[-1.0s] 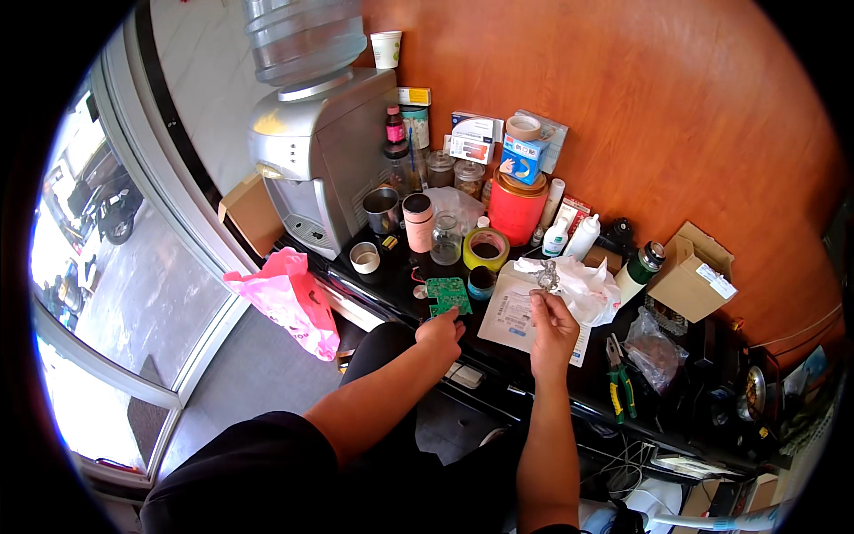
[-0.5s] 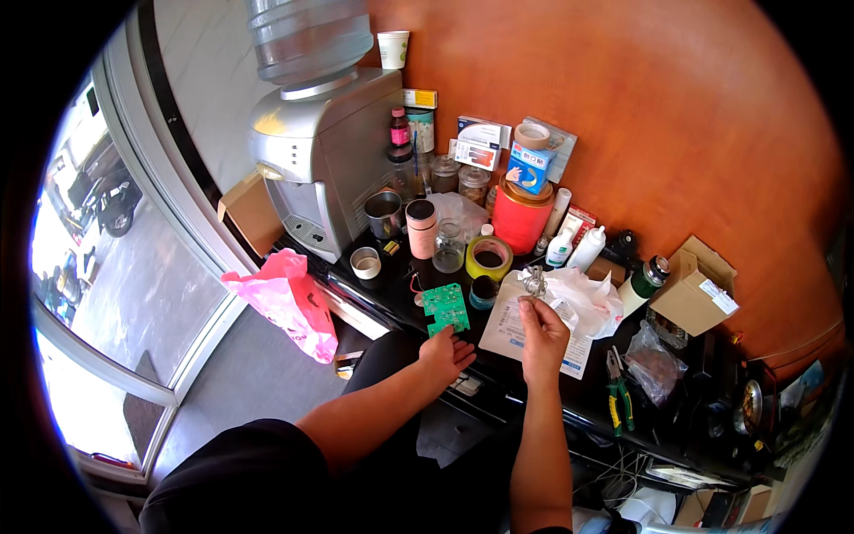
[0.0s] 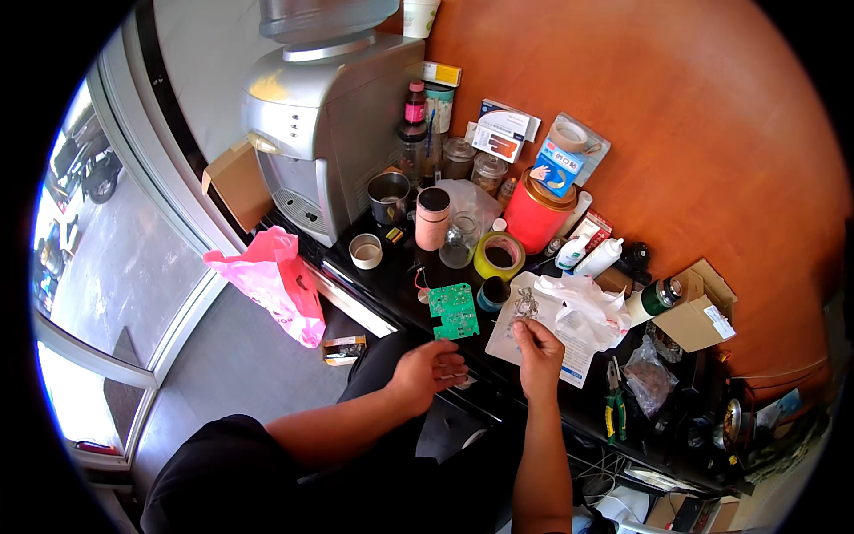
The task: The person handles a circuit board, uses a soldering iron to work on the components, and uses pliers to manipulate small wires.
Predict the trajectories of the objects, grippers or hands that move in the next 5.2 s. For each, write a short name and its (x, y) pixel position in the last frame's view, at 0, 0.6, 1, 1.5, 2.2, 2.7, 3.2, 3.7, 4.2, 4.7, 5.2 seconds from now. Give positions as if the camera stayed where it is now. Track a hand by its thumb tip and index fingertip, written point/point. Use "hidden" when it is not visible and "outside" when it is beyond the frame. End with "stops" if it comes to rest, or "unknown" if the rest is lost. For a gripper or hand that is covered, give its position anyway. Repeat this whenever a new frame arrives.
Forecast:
tangled bundle of solder wire: (524, 304) (495, 305) (479, 311) (477, 319) (476, 328) (486, 316) (480, 319) (482, 319) (436, 305) (424, 296) (412, 296)
left hand: (442, 340)/(452, 347) (434, 312)/(435, 296) (447, 304)/(449, 280) (475, 310)/(473, 294) (477, 327)/(474, 320) (472, 316)/(474, 300) (464, 327)/(476, 309) (467, 321)/(471, 314) (430, 313)/(430, 302) (412, 304)/(415, 293) (395, 286)/(400, 278)
right hand: (517, 326)/(514, 321) (499, 325)/(502, 323) (497, 330)/(498, 329) (497, 335)/(501, 333) (498, 333)/(502, 332) (500, 325)/(503, 327) (498, 324)/(502, 323) (492, 334)/(494, 331) (579, 400)/(594, 380) (496, 524)/(494, 527) (471, 531)/outside

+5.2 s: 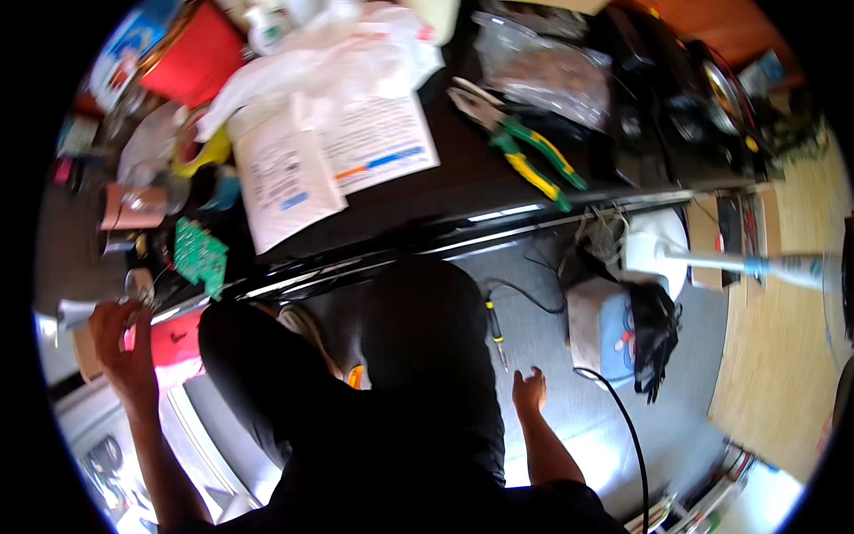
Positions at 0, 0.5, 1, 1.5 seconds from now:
tangled bundle of solder wire: (160, 296) (161, 282) (148, 275) (156, 269)
yellow and black soldering iron: (495, 327) (512, 324) (533, 319) (697, 314)
left hand: (139, 315)/(132, 307) (148, 309)/(139, 303) (138, 292)/(141, 284) (146, 277)/(151, 270)
right hand: (517, 376)/(533, 371) (489, 337)/(502, 330) (530, 330)/(538, 329) (670, 302)/(660, 304)

